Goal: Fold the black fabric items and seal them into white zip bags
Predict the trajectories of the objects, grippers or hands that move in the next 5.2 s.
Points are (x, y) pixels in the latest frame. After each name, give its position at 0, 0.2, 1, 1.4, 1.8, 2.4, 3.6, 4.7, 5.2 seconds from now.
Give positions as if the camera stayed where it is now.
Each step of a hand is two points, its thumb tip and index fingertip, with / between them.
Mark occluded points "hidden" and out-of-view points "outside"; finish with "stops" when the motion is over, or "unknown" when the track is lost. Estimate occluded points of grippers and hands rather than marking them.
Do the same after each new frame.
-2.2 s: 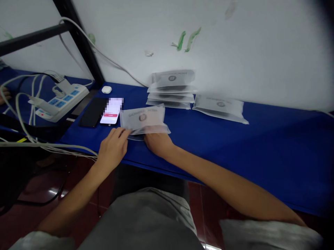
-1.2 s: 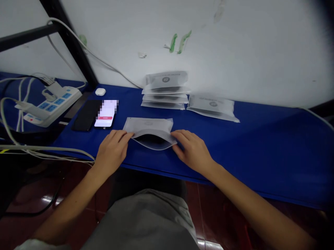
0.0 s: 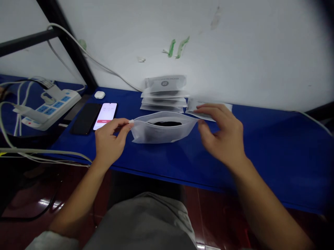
frosted white zip bag: (163, 128) (153, 131) (147, 136) (152, 133) (151, 135) (157, 132) (163, 136) stops
left hand: (131, 124)/(130, 123) (133, 125)/(135, 124) (133, 127)/(137, 129) (133, 127)/(135, 129) (136, 127)/(140, 130) (130, 123)/(134, 126) (141, 135)/(141, 135) stops
right hand: (197, 120)/(190, 115) (158, 125)/(150, 120) (142, 126)/(140, 127) (159, 125)/(156, 127) (156, 128)/(153, 131) (176, 123)/(171, 126) (184, 139)/(181, 140) (186, 143)/(187, 153) (188, 149)/(188, 155)

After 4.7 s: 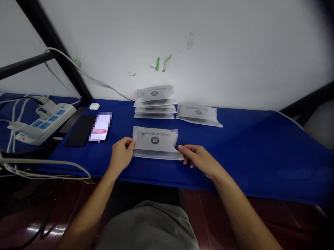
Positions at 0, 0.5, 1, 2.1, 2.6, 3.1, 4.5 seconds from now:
frosted white zip bag: (156, 142) (155, 142) (161, 125) (159, 86) (158, 87) (157, 87) (155, 87)
left hand: (134, 141)/(135, 144) (134, 141)/(135, 143) (135, 122)/(137, 124) (140, 87)/(142, 89) (140, 88)/(142, 90) (137, 90)/(136, 88) (171, 135)/(171, 126)
right hand: (177, 147)/(180, 156) (179, 152)/(180, 157) (189, 134)/(190, 141) (180, 90)/(180, 95) (181, 90)/(179, 96) (184, 91)/(182, 96) (188, 135)/(185, 127)

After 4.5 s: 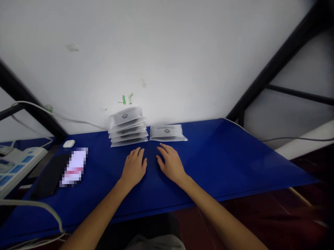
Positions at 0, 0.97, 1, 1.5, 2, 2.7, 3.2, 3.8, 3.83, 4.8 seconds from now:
frosted white zip bag: (167, 133) (170, 133) (170, 133) (163, 155) (133, 164) stops
left hand: (145, 158)/(145, 150) (162, 141)/(164, 142) (163, 142)/(164, 143) (153, 166)/(155, 169) (128, 181)/(129, 179) (118, 182)/(117, 171) stops
right hand: (159, 156)/(156, 148) (185, 143)/(183, 144) (186, 145)/(184, 145) (183, 168)/(180, 170) (153, 175)/(151, 171) (154, 172)/(152, 165) (155, 171)/(152, 165) (152, 176)/(150, 170) (152, 176)/(150, 169) (161, 174)/(157, 173)

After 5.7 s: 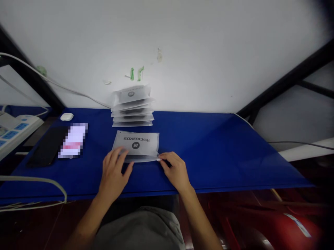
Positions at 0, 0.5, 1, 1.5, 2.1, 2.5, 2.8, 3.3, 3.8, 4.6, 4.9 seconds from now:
frosted white zip bag: (136, 146) (134, 145) (134, 145) (137, 143) (138, 145) (138, 146) (138, 146) (138, 147) (138, 148) (140, 150) (137, 155)
left hand: (131, 162)/(130, 151) (152, 158)/(155, 159) (157, 158)/(158, 160) (133, 157)/(135, 158) (115, 162)/(115, 162) (121, 150)/(118, 142) (127, 139)/(120, 130) (123, 134)/(123, 134) (118, 143)/(119, 144) (133, 142)/(132, 139) (133, 141)/(131, 138)
right hand: (162, 158)/(157, 159) (162, 158)/(156, 157) (163, 158)/(156, 159) (164, 156)/(158, 156) (166, 154)/(161, 154) (170, 155)/(162, 148) (162, 155)/(159, 150) (162, 154)/(159, 149) (161, 154)/(160, 153) (153, 150)/(154, 149) (149, 154)/(151, 149)

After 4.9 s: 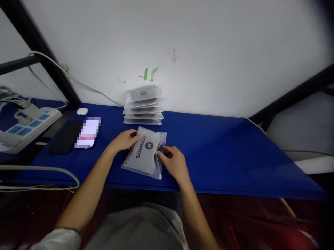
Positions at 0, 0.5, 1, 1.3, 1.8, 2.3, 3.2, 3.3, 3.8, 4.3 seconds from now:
frosted white zip bag: (146, 151) (146, 157) (145, 157) (139, 158) (117, 148) (106, 125) (108, 125) stops
black fabric item: (163, 151) (163, 154) (159, 156) (156, 156) (150, 147) (152, 151) (145, 139) stops
left hand: (142, 138)/(140, 135) (143, 142)/(142, 136) (134, 130)/(135, 137) (128, 130)/(128, 139) (92, 125)/(96, 132) (94, 101)/(87, 96) (135, 141)/(147, 135) (139, 141)/(148, 133) (146, 139)/(149, 136) (140, 142)/(144, 136)
right hand: (157, 151)/(159, 147) (157, 153)/(156, 156) (154, 151)/(151, 155) (151, 154)/(151, 159) (163, 152)/(167, 158) (168, 150)/(168, 155) (159, 141)/(154, 135) (157, 140)/(152, 135) (154, 141)/(153, 139) (157, 141)/(154, 140)

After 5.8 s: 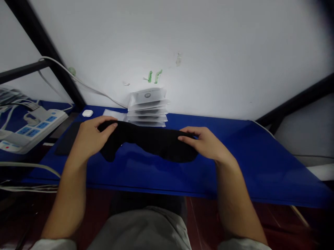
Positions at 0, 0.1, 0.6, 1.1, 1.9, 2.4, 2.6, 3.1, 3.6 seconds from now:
black fabric item: (149, 140) (149, 142) (145, 147) (147, 158) (143, 156) (146, 157) (145, 161) (147, 157) (148, 155)
left hand: (115, 125)/(116, 120) (115, 125)/(113, 118) (122, 154)/(127, 149) (120, 150)/(124, 149) (121, 150)/(124, 149) (125, 132)/(127, 127) (136, 149)/(134, 135) (140, 154)/(135, 139) (140, 150)/(135, 136)
right hand: (178, 136)/(176, 137) (179, 132)/(177, 129) (167, 157)/(162, 153) (178, 155)/(173, 156) (165, 152)/(162, 151) (175, 136)/(172, 132) (161, 150)/(161, 139) (160, 154)/(159, 140) (160, 151)/(159, 139)

